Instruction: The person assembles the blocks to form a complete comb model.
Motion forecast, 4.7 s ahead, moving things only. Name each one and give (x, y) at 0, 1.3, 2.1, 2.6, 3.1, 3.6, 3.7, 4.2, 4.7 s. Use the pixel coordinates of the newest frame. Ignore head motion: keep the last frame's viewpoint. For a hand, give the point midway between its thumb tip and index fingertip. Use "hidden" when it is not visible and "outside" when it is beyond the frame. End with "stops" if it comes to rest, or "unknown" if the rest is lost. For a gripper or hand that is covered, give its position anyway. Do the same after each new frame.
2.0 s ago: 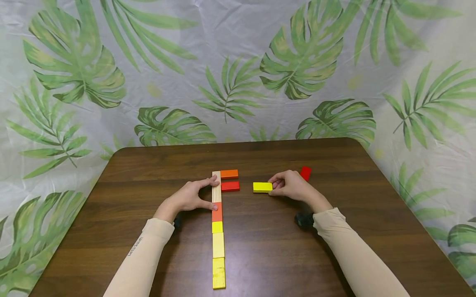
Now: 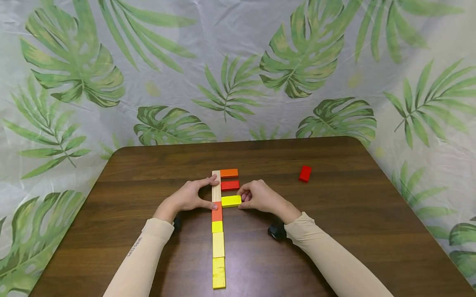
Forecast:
right hand: (244, 203) (257, 201) (258, 201) (259, 201) (268, 192) (297, 167) (302, 166) (312, 167) (310, 173)

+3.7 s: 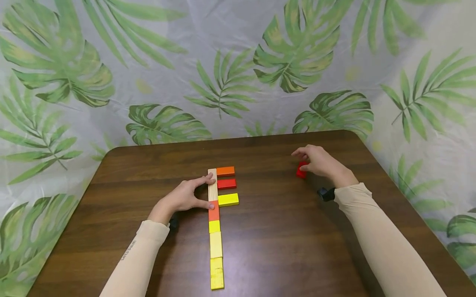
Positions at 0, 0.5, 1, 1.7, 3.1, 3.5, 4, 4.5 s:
red wooden block: (302, 170) (302, 169) (300, 170) (290, 171) (257, 193) (248, 203) (238, 211) (232, 214)
right hand: (299, 163) (309, 163) (307, 169) (300, 172) (269, 195) (260, 205) (250, 213) (245, 215)

